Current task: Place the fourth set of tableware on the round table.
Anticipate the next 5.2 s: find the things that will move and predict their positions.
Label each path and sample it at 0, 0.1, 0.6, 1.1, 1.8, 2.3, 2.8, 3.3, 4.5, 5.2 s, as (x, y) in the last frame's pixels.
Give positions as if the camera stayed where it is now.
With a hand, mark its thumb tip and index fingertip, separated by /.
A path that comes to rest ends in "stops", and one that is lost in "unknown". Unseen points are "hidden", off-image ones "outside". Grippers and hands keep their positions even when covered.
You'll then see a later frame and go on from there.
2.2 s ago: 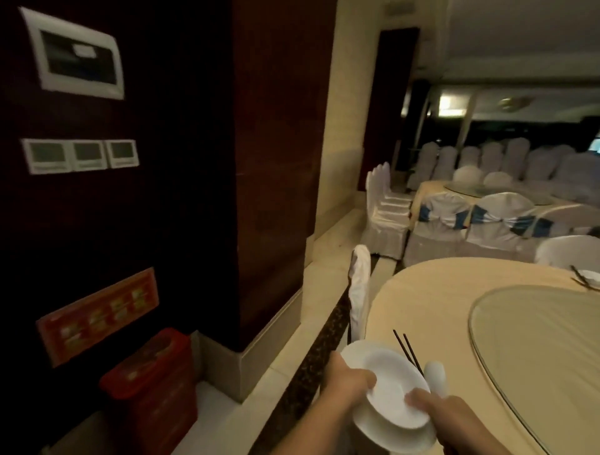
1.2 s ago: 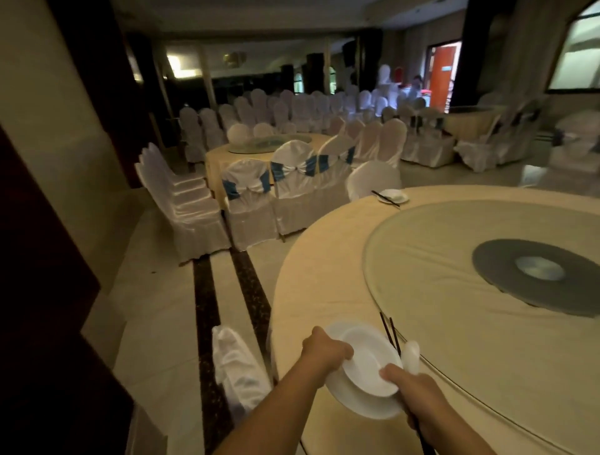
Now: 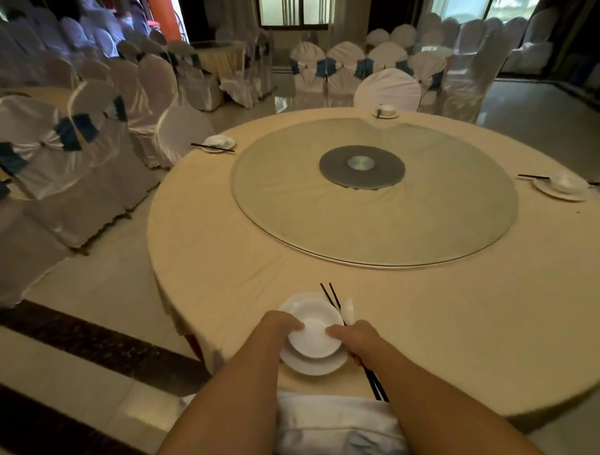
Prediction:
white plate: (314, 336) (314, 331) (313, 325) (324, 325) stops
small white bowl: (315, 328) (315, 325) (314, 323) (326, 322) stops
white ceramic spoon: (349, 312) (347, 307) (342, 300) (360, 280) (335, 285) (318, 318) stops
pair of black chopsticks: (354, 341) (354, 338) (354, 335) (368, 316) (297, 315) (303, 323) (314, 325) (320, 309) (352, 336) (355, 336)
left hand: (305, 328)/(291, 330) (305, 329)/(293, 329) (304, 326)/(287, 322) (301, 288)/(284, 293) (282, 285)/(289, 290) (287, 292)/(290, 296) (298, 293)/(301, 299) (305, 282)/(307, 288) (304, 322)/(292, 309) (311, 321)/(308, 309)
right hand: (329, 331)/(340, 338) (329, 327)/(340, 335) (325, 320)/(339, 331) (354, 298)/(356, 309) (338, 298)/(344, 311) (330, 328)/(337, 320) (337, 305)/(339, 313) (330, 335)/(333, 344) (347, 363)/(346, 370) (338, 371)/(357, 387)

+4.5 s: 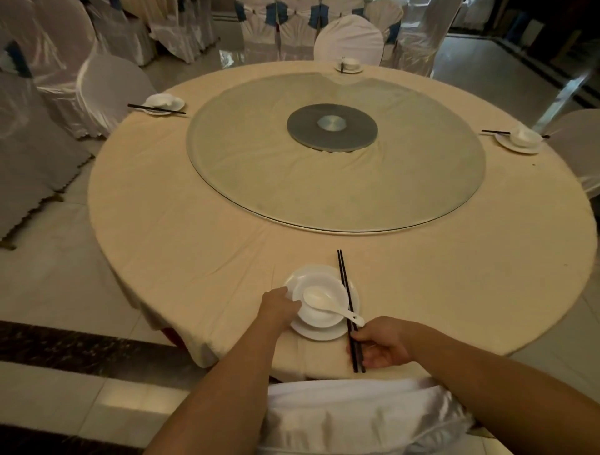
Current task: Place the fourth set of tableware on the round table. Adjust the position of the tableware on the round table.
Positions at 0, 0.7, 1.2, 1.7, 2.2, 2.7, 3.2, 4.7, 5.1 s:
white ceramic spoon: (330, 304) (330, 304) (330, 304) (338, 303) (339, 300) stops
left hand: (300, 302)/(283, 289) (307, 300)/(300, 287) (307, 302)/(303, 289) (308, 303)/(304, 290) (309, 303)/(304, 290) (310, 299)/(305, 290) (285, 258)/(266, 249) outside outside
right hand: (350, 338)/(350, 346) (343, 348)/(363, 361) (346, 358)/(362, 372) (373, 323)/(371, 330) (382, 309)/(375, 311) (383, 306)/(376, 308) (376, 246)/(368, 256) (14, 90)/(45, 80) (31, 97)/(58, 92)

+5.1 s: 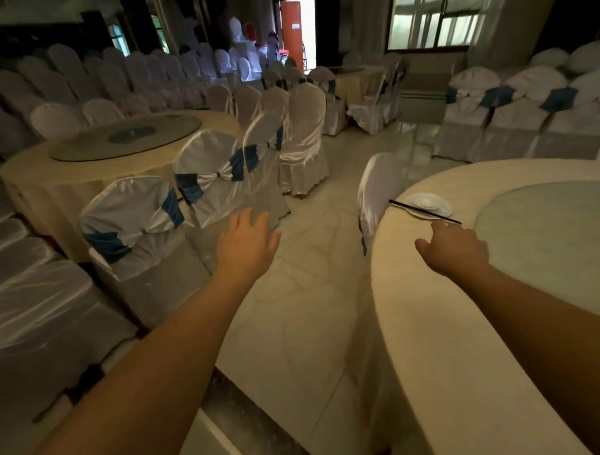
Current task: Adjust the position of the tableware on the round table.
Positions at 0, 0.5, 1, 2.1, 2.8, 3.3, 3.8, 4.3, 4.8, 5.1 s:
left hand: (276, 230)/(263, 211) (276, 185)/(273, 174) (328, 138)/(330, 127) (416, 141)/(428, 136) (435, 187)/(442, 191) (429, 193)/(438, 200) stops
right hand: (420, 239)/(437, 230) (412, 204)/(434, 201) (433, 172)/(452, 172) (440, 168)/(454, 174) (432, 207)/(449, 212) (435, 207)/(450, 210) (426, 211)/(426, 218) (403, 202)/(394, 203) (397, 206)/(396, 213) (398, 203)/(395, 205)

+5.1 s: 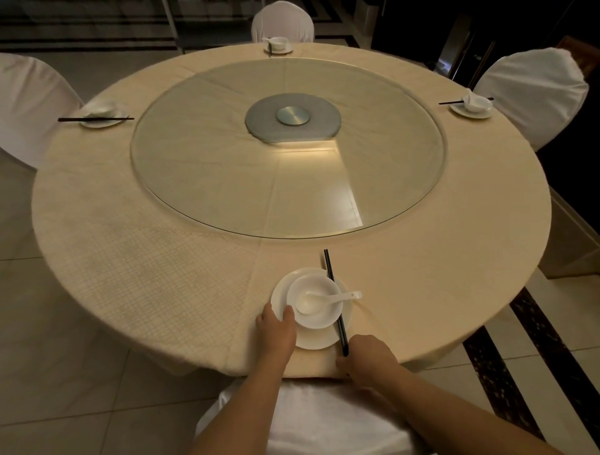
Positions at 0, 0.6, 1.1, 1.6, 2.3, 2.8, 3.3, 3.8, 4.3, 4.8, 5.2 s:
pair of black chopsticks: (337, 311) (333, 296) stops
left hand: (287, 305)/(269, 301) (273, 258)/(251, 250) (92, 117)/(49, 99) outside outside outside outside outside (24, 36)/(41, 31) (68, 74)/(85, 73) (88, 95)/(100, 102)
right hand: (340, 358)/(353, 358) (355, 259)/(377, 274) (293, 92)/(327, 83) outside outside outside outside outside (28, 30)/(43, 38) (59, 96)/(72, 112) (69, 123)/(67, 122)

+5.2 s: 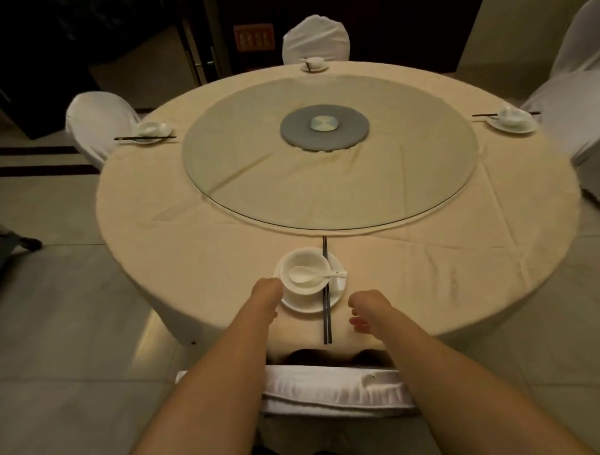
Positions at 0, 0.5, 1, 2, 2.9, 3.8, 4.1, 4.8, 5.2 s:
pair of black chopsticks: (326, 290) (326, 290) (327, 286) (337, 292) (336, 293) (344, 278) stops
left hand: (278, 290)/(277, 288) (284, 293)/(286, 294) (288, 292)/(292, 293) (296, 301)/(297, 297) (299, 294)/(295, 291) (250, 251)/(240, 238) (162, 226)/(145, 199) outside outside
right hand: (352, 305)/(353, 307) (337, 305)/(336, 304) (335, 307)/(326, 310) (338, 325)/(340, 324) (332, 325)/(339, 326) (328, 285)/(338, 286) (289, 225)/(311, 218) outside outside/(13, 97)

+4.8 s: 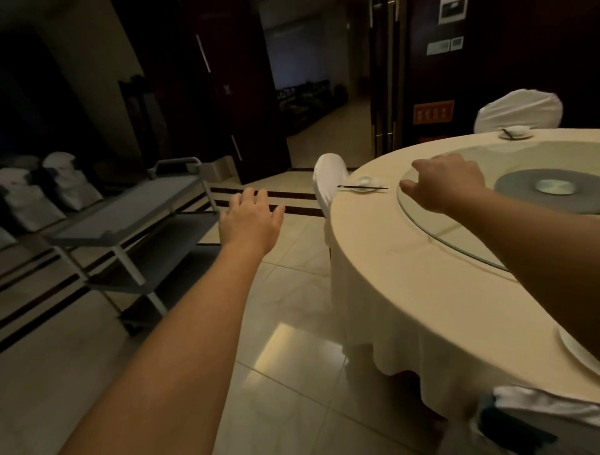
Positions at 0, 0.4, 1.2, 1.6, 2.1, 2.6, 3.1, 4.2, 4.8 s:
left hand: (281, 205)/(262, 188) (271, 160)/(259, 148) (263, 133)/(258, 127) (295, 126)/(294, 120) (330, 115)/(332, 108) (341, 115)/(347, 110) (362, 128)/(368, 126) (370, 177)/(370, 186) (366, 173)/(365, 182)
right hand: (403, 180)/(421, 167) (362, 158)/(376, 152) (309, 139)/(319, 134) (331, 132)/(341, 131) (354, 119)/(366, 118) (352, 125)/(361, 126) (371, 141)/(383, 143) (350, 183)/(352, 179) (346, 184)/(351, 182)

